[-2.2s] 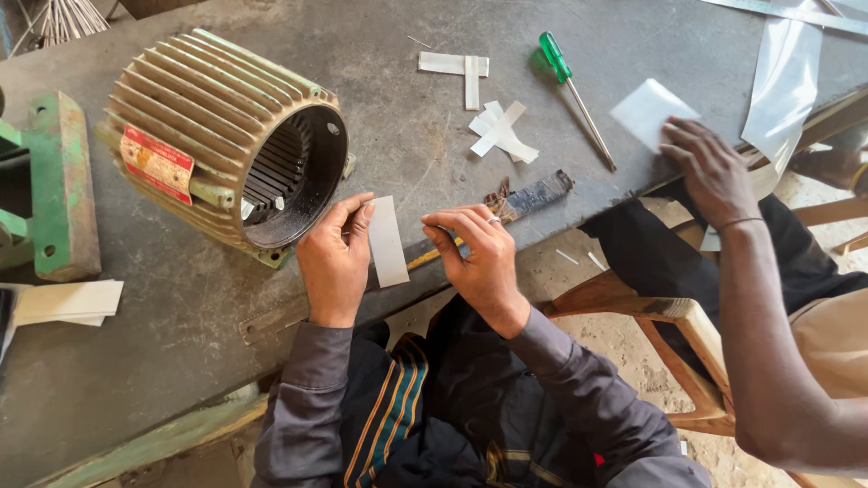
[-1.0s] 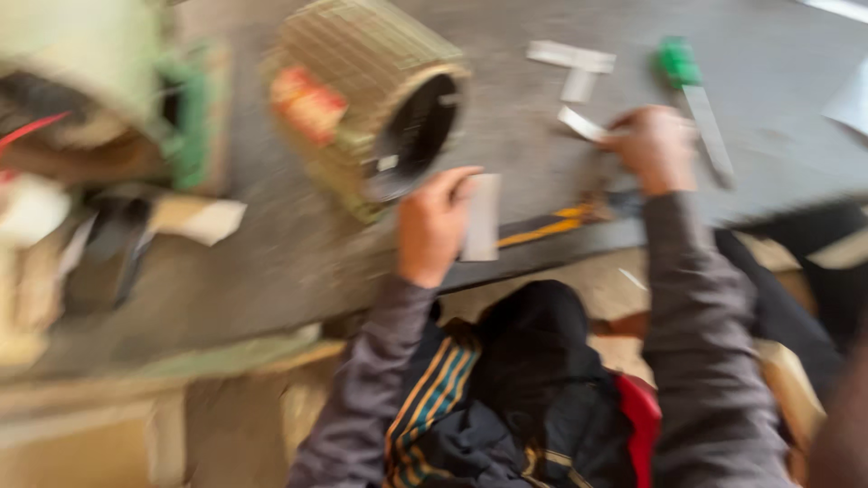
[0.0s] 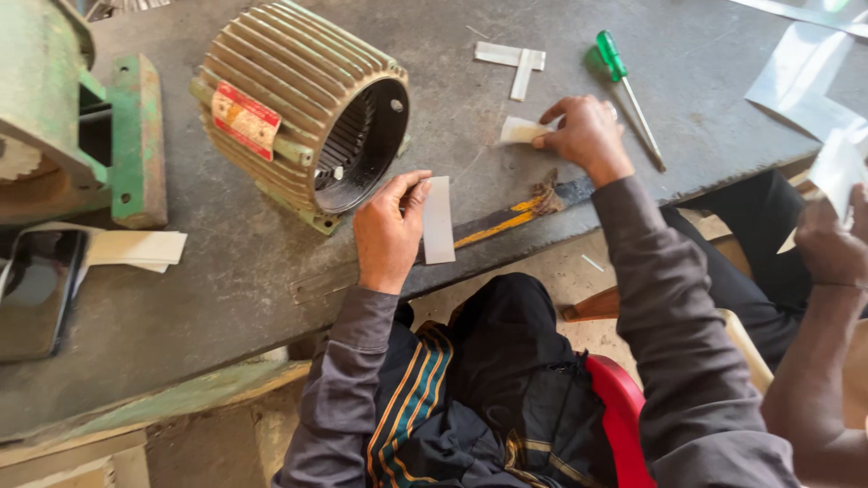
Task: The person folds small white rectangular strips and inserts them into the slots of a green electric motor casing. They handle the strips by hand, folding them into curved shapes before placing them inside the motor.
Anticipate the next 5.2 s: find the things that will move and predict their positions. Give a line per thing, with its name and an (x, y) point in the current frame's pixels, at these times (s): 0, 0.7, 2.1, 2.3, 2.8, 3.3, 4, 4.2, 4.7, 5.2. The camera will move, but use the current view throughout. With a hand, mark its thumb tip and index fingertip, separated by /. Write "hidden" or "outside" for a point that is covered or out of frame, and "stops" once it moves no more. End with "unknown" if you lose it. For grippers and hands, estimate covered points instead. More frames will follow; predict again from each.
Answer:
wide white rectangular strip: (437, 220) (467, 241) (462, 234) (455, 233) (443, 229) (453, 230) (449, 231) stops
curved narrow white strips: (529, 131) (517, 128) (553, 108) (553, 108) (553, 108) (553, 108) (539, 112) (537, 111) (550, 101) (529, 108)
flat narrow white strip: (526, 126) (512, 120) (530, 107) stops
left hand: (427, 185)/(424, 175) (468, 216)/(475, 196) (461, 205)/(462, 188) (454, 199)/(454, 183) (435, 193)/(434, 186) (437, 195)/(435, 181) (437, 193)/(434, 185) stops
right hand: (534, 145)/(544, 121) (529, 132)/(528, 117) (551, 136)/(547, 124) (479, 213)/(479, 186) (452, 194)/(454, 193) (450, 202)/(450, 190) (544, 108)/(562, 78) (543, 109)/(556, 85) (580, 78)/(570, 61) (523, 52)/(541, 38)

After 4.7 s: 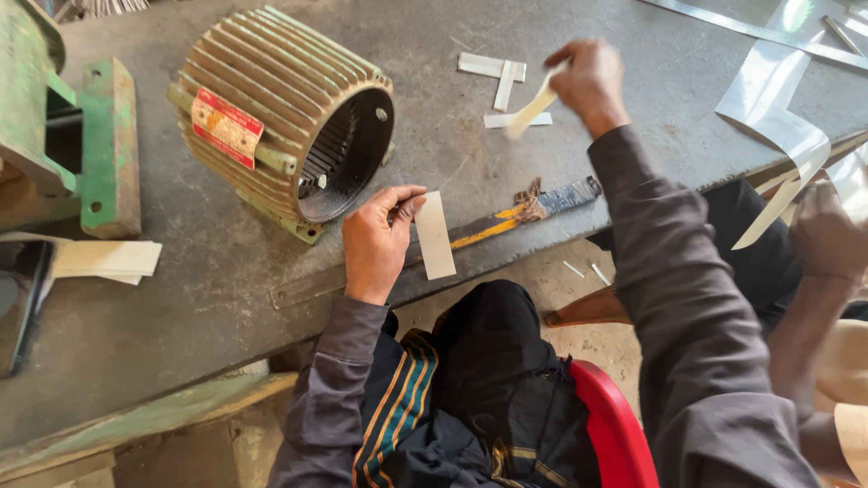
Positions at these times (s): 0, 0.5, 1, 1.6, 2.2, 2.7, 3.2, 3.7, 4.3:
right hand: (559, 84)/(549, 67) (504, 58)/(522, 45) (515, 123)/(511, 89) (583, 40)/(600, 23) (435, 193)/(433, 182) (441, 193)/(439, 189) (432, 198)/(429, 184) stops

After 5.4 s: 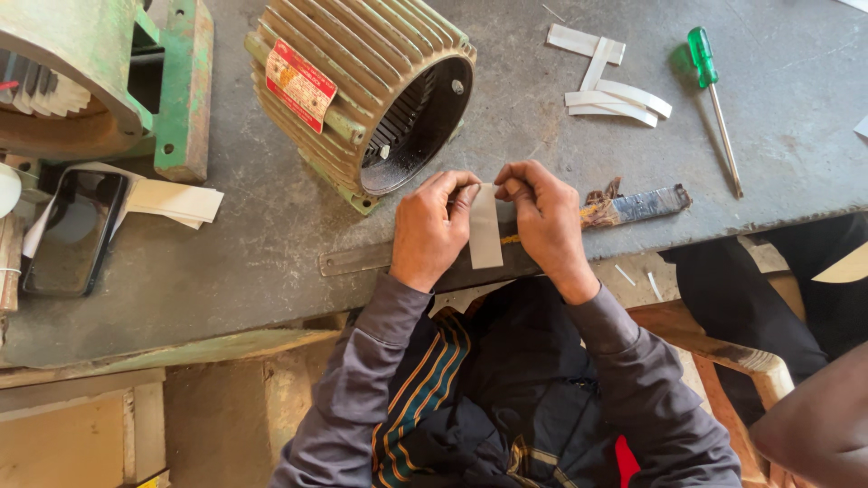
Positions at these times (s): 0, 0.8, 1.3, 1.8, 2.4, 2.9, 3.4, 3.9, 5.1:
wide white rectangular strip: (484, 226) (497, 229) (504, 229) (506, 229) (505, 210) (501, 213) (510, 199) (495, 219) (481, 232)
left hand: (476, 186)/(474, 182) (482, 190)/(482, 187) (481, 195)/(484, 191) (476, 201)/(481, 195) (497, 218)/(491, 210) (493, 218)/(494, 204) (491, 217)/(485, 207) (490, 205)/(487, 181) (481, 190)/(483, 179)
right hand: (509, 179)/(503, 176) (500, 185)/(500, 181) (502, 185)/(501, 183) (506, 183)/(502, 183) (536, 180)/(532, 178) (529, 183)/(516, 174) (547, 178)/(541, 168) (511, 194)/(511, 172) (499, 201)/(501, 174)

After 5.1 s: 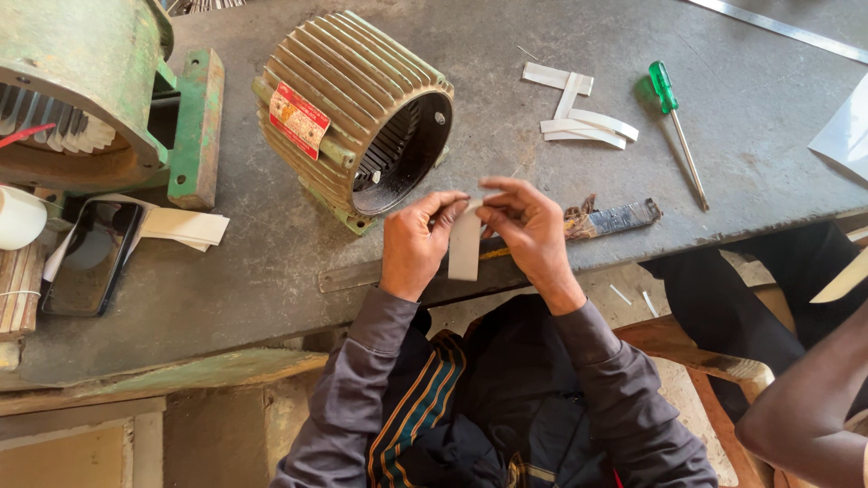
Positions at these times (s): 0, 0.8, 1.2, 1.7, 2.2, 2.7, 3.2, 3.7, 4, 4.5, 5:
wide white rectangular strip: (465, 243) (488, 191) (487, 190) (485, 190) (489, 191) (492, 193) (490, 196) stops
left hand: (463, 204)/(464, 194) (487, 158)/(488, 148) (485, 156)/(486, 145) (486, 158)/(484, 148) (487, 156)/(482, 149) (485, 156)/(482, 150) (487, 161)/(483, 156) (483, 166)/(480, 158) (483, 167)/(482, 161) (489, 171)/(485, 163) (483, 172)/(489, 168)
right hand: (481, 214)/(482, 191) (504, 156)/(503, 155) (497, 158)/(497, 147) (500, 157)/(499, 147) (501, 157)/(497, 149) (498, 154)/(495, 149) (498, 155)/(497, 151) (500, 157)/(499, 152) (493, 162)/(498, 159) (495, 169)/(498, 169) (501, 165)/(494, 167)

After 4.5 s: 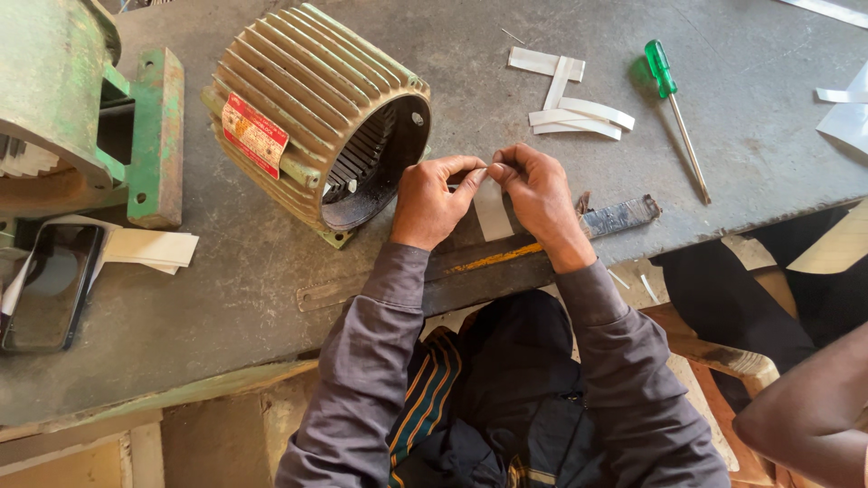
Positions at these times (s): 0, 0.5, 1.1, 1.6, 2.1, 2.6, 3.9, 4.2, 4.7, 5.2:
wide white rectangular strip: (491, 206) (490, 204) (490, 203) (483, 215) (189, 362) (261, 318) (279, 328) stops
hacksaw blade with taped handle: (484, 256) (484, 256) (484, 256) (484, 256) (484, 256) (478, 250) (486, 247) (490, 251) (486, 240) (506, 244)
left hand: (484, 172)/(480, 162) (479, 172)/(485, 166) (473, 168)/(481, 168) (478, 199)/(484, 186) (241, 351)/(235, 343) (293, 326)/(301, 310) (347, 336)/(312, 312) (343, 339)/(313, 316) (341, 338)/(313, 316) (308, 348)/(303, 326)
right hand: (492, 167)/(495, 166) (498, 163)/(490, 164) (502, 160)/(494, 164) (509, 186)/(503, 185) (369, 290)/(371, 283) (340, 288)/(342, 280) (312, 301)/(310, 281) (320, 302)/(315, 283) (315, 284)/(307, 268) (343, 313)/(318, 303)

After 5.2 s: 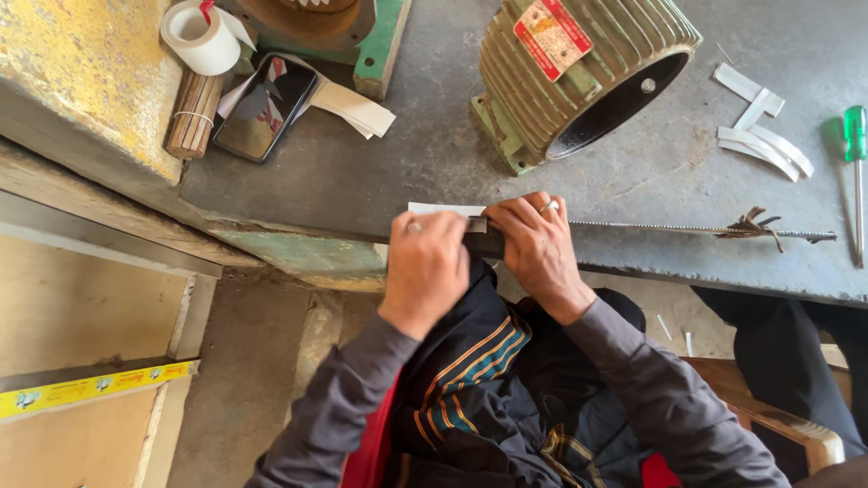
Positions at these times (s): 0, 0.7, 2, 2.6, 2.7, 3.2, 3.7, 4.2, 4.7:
wide white rectangular strip: (448, 217) (450, 224) (455, 218) (440, 215) (440, 214) (442, 222) (446, 224) (463, 316) (464, 320)
hacksaw blade with taped handle: (659, 228) (653, 210) (644, 192) (636, 194) (634, 193) (629, 190) (638, 200) (650, 222) (650, 222)
left hand: (462, 245)/(465, 224) (473, 206)/(466, 184) (479, 198)/(475, 184) (487, 252)/(473, 215) (491, 262)/(475, 221) (497, 269)/(475, 226) (469, 245)/(479, 216) (455, 300)/(450, 285) (415, 321)/(445, 279)
right hand: (502, 228)/(488, 209) (503, 232)/(485, 201) (497, 222)/(490, 205) (484, 218)/(483, 198) (485, 219)/(483, 199) (480, 209)/(476, 192) (482, 195)/(480, 177) (519, 288)/(486, 310) (492, 301)/(491, 269)

